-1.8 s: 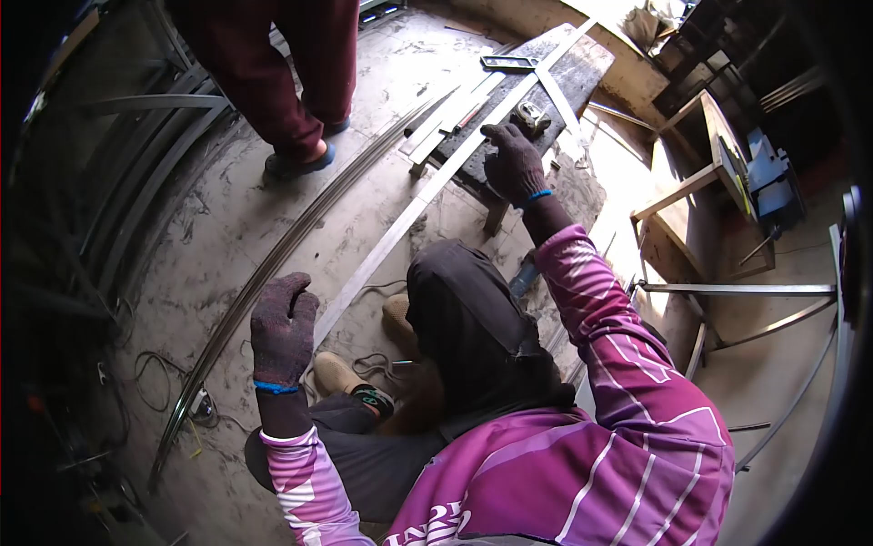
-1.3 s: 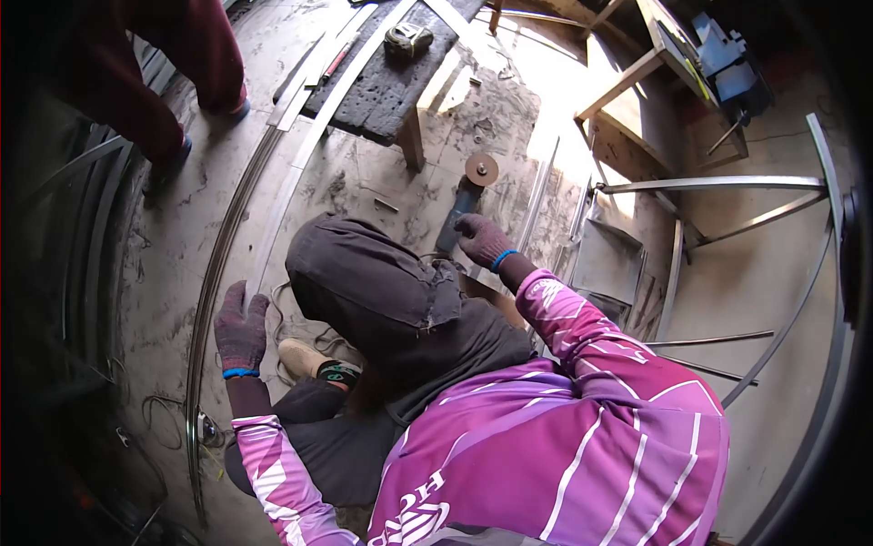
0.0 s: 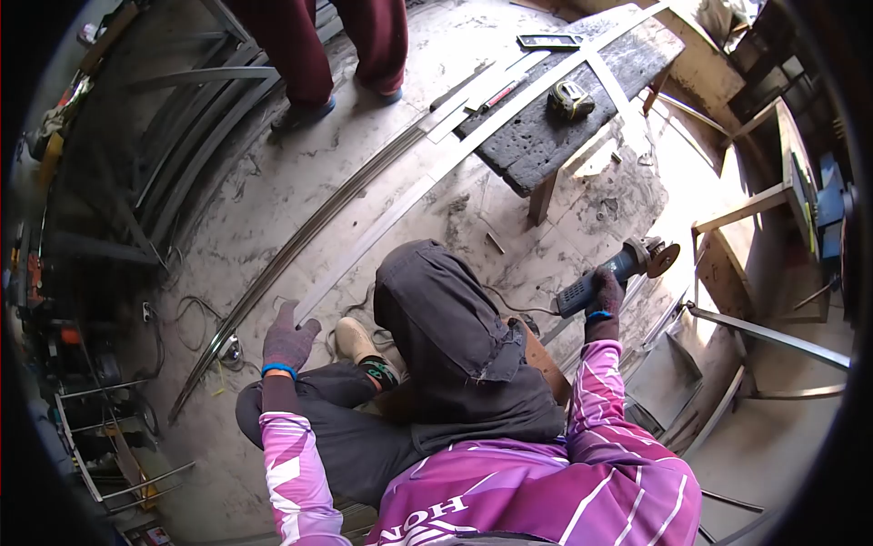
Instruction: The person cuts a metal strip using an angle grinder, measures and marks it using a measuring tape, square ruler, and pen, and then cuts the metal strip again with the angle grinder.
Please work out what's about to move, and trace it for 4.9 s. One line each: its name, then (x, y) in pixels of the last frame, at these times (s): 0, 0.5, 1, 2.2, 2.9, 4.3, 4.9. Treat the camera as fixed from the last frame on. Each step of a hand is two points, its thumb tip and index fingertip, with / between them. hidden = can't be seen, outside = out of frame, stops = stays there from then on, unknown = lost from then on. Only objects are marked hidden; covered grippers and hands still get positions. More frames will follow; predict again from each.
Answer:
angle grinder: (614, 274) (579, 200) (577, 206) (563, 194) (541, 210) (482, 222) (479, 222)
long flat metal strip: (398, 209) (345, 248) (345, 248) (345, 248) (365, 233) (393, 219) (393, 220)
left hand: (316, 325)/(296, 304) (549, 310)/(534, 256) (554, 327)/(543, 269) (559, 307)/(539, 267) (335, 240)/(325, 230) (349, 268)/(344, 263) (349, 269)/(344, 262)
right hand: (601, 268)/(605, 264) (512, 252)/(522, 220) (604, 219)/(553, 182) (609, 198)/(550, 180) (531, 218)/(535, 207) (482, 260)/(485, 188) (481, 258)/(481, 189)

